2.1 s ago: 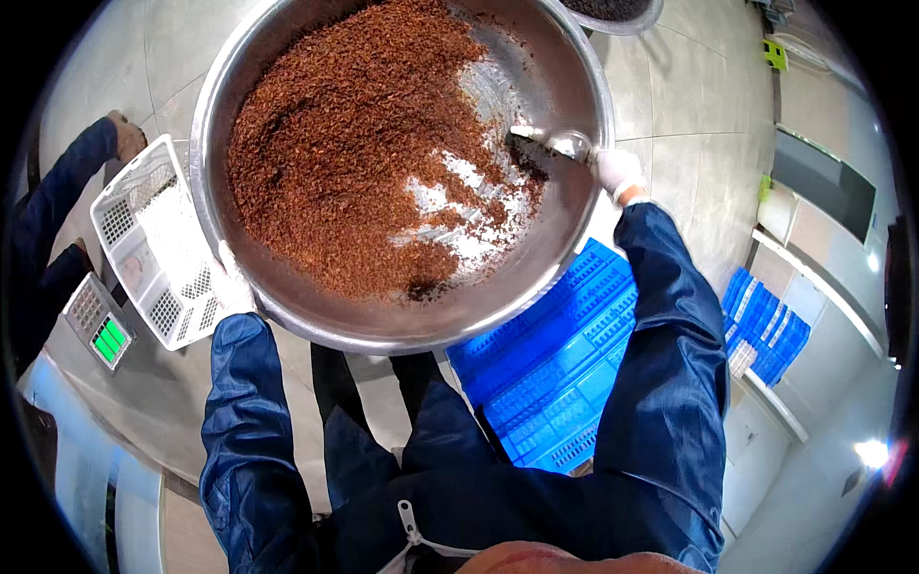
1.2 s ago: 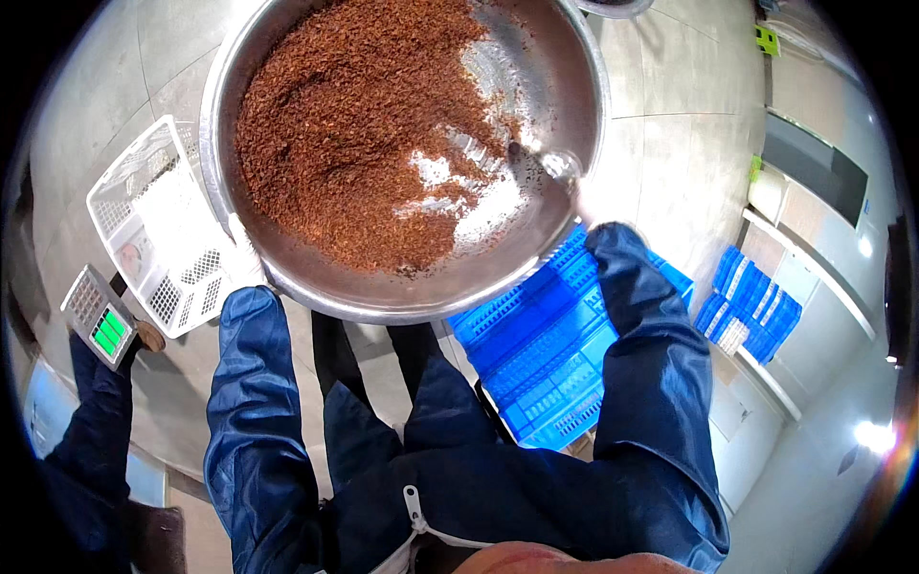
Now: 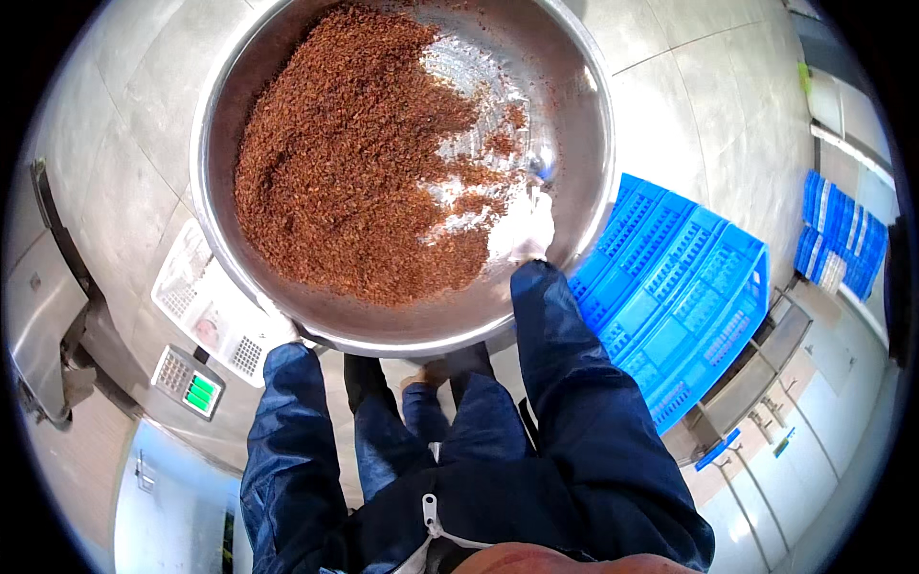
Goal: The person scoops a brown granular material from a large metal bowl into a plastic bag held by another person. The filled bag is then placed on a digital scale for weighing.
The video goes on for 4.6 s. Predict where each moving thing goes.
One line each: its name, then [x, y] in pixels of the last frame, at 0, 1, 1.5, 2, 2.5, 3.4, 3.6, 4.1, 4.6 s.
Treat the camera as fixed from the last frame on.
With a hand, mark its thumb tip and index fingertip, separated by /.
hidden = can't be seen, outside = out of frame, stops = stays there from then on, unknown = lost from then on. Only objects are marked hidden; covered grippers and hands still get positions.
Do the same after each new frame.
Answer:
metal scoop: [537, 161] [524, 169] [459, 182] [438, 227] [400, 271] [410, 263] [487, 257] [492, 236] [427, 255]
left hand: [261, 293]/[250, 290] [268, 289]/[260, 286] [264, 288]/[262, 285] [270, 288]/[285, 285] [272, 291]/[286, 287] [277, 290]/[288, 287] [275, 292]/[291, 294] [277, 294]/[286, 292] [270, 297]/[278, 293]
right hand: [529, 197]/[529, 199] [525, 202]/[535, 209] [470, 245]/[481, 251] [460, 284]/[473, 283] [416, 313]/[425, 310] [425, 317]/[434, 321] [499, 300]/[508, 304] [492, 276]/[499, 276] [438, 293]/[440, 295]

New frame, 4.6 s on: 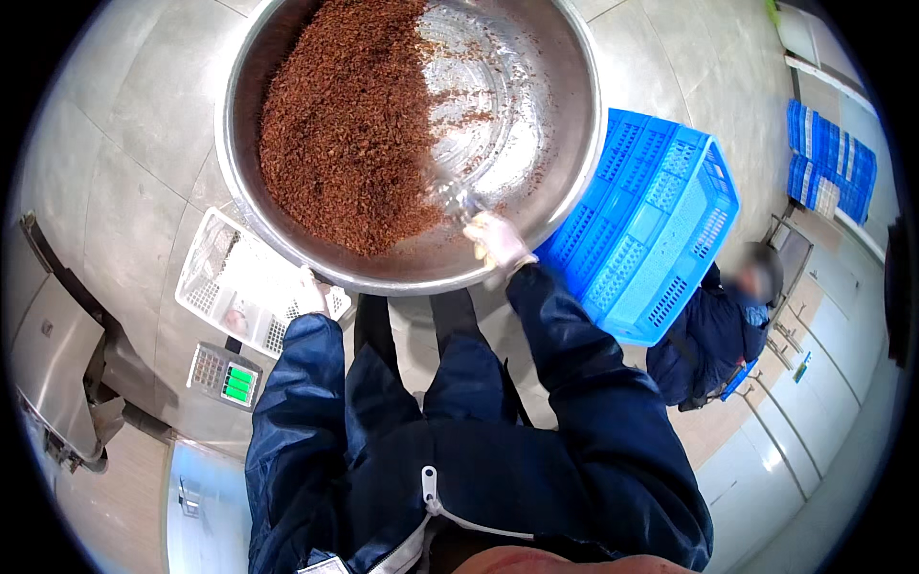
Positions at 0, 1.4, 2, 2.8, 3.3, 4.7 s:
metal scoop: [452, 195] [414, 206] [513, 169] [513, 161] [498, 210] [514, 182]
left hand: [301, 266]/[307, 263] [276, 335]/[280, 330] [271, 336]/[287, 327] [350, 396]/[364, 381] [330, 382]/[344, 370] [365, 394]/[378, 380]
right hand: [468, 226]/[468, 230] [433, 251]/[442, 248] [510, 265]/[489, 268] [555, 183]/[567, 178] [545, 236]/[558, 230] [561, 205]/[567, 199]

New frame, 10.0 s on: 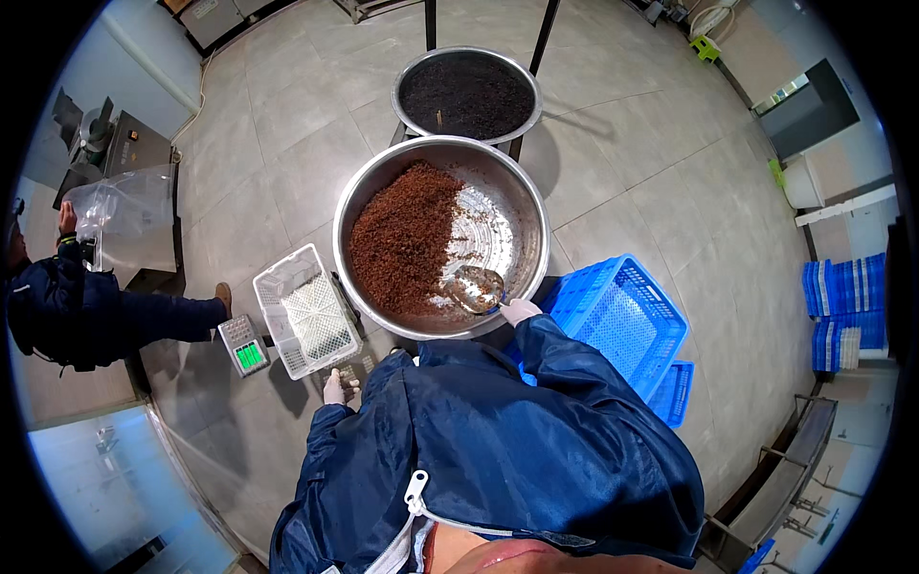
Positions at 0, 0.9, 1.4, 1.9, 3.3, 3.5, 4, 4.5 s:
metal scoop: [475, 290] [473, 292] [474, 293] [479, 289] [478, 291] [477, 297] [460, 302] [467, 291]
left hand: [333, 368]/[346, 373] [333, 371]/[345, 376] [336, 371]/[348, 376] [340, 367]/[353, 371] [333, 365]/[347, 370] [325, 364]/[337, 370] [334, 319]/[344, 324] [343, 274]/[348, 279]
right hand: [506, 310]/[507, 308] [500, 309]/[509, 314] [503, 309]/[509, 313] [506, 304]/[515, 310] [499, 312]/[512, 314] [495, 316]/[506, 319] [482, 317]/[494, 322] [489, 305]/[498, 307]

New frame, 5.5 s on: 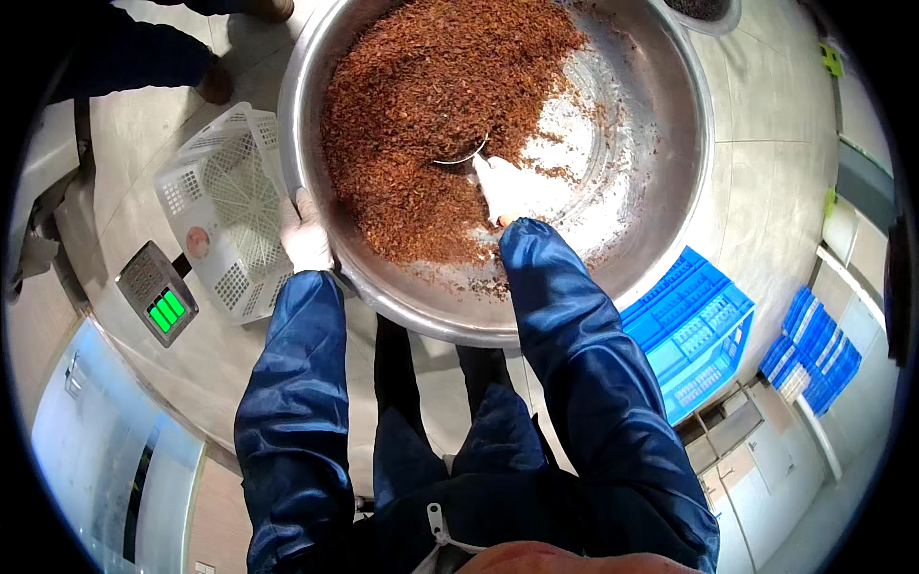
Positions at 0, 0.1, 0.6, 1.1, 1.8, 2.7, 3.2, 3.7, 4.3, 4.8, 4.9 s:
metal scoop: [454, 141] [455, 139] [451, 147] [438, 125] [443, 139] [517, 186] [464, 110] [339, 73] [502, 113] [588, 198] [566, 208]
clear plastic bag: [136, 50] [136, 50] [136, 50] [136, 50] [136, 50] [297, 43] [322, 34] [331, 42] [279, 76] [213, 91] [213, 91]
left hand: [302, 191]/[304, 189] [301, 190]/[306, 189] [300, 194]/[309, 197] [298, 193]/[308, 196] [299, 191]/[307, 191] [295, 112]/[279, 122] [326, 135]/[327, 129] [353, 181]/[379, 188] [286, 157]/[321, 157] [280, 210]/[273, 194] [308, 193]/[276, 182]
right hand: [475, 159]/[485, 174] [475, 159]/[483, 174] [473, 168]/[480, 178] [463, 163]/[467, 170] [483, 187]/[487, 187] [579, 249]/[573, 248] [580, 185]/[573, 189] [436, 61]/[465, 38] [732, 187]/[740, 172] [622, 238]/[628, 246] [602, 247]/[606, 250]

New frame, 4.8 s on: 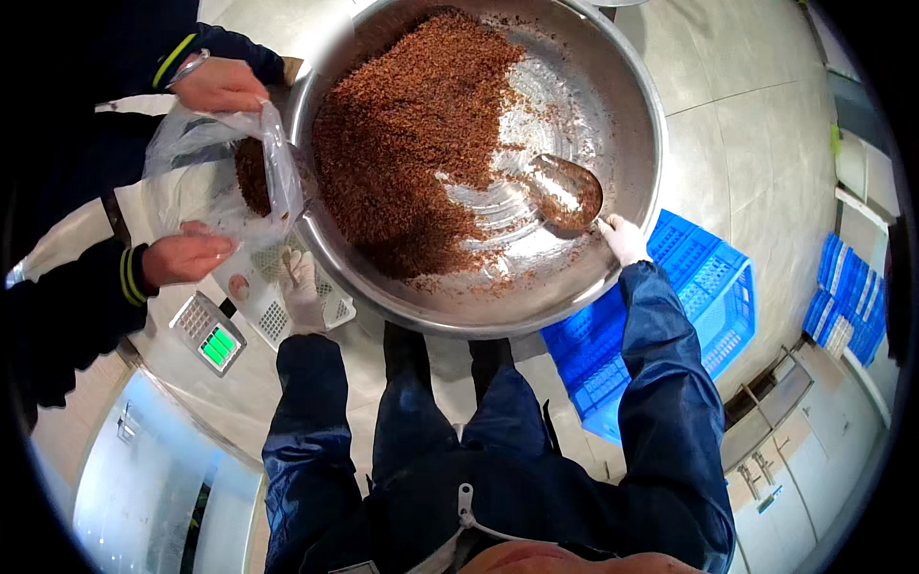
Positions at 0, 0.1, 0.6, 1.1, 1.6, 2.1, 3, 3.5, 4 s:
metal scoop: [561, 192] [547, 205] [455, 123] [430, 112] [449, 145] [493, 143] [257, 158] [507, 255] [447, 255]
clear plastic bag: [230, 172] [230, 172] [230, 172] [230, 172] [242, 176] [279, 157] [296, 153] [274, 162] [252, 179]
left hand: [300, 251]/[293, 240] [321, 235]/[295, 230] [316, 231]/[318, 241] [311, 243]/[305, 238] [247, 233]/[273, 229] [320, 201]/[334, 204] [349, 213]/[360, 216] [313, 233]/[329, 225] [345, 259]/[326, 263]
right hand: [599, 221]/[609, 227] [585, 234]/[592, 236] [472, 144]/[479, 147] [463, 152]/[467, 156] [505, 187]/[509, 194] [569, 198]/[569, 201] [255, 117]/[272, 89] [570, 268]/[584, 260] [468, 294]/[475, 292]

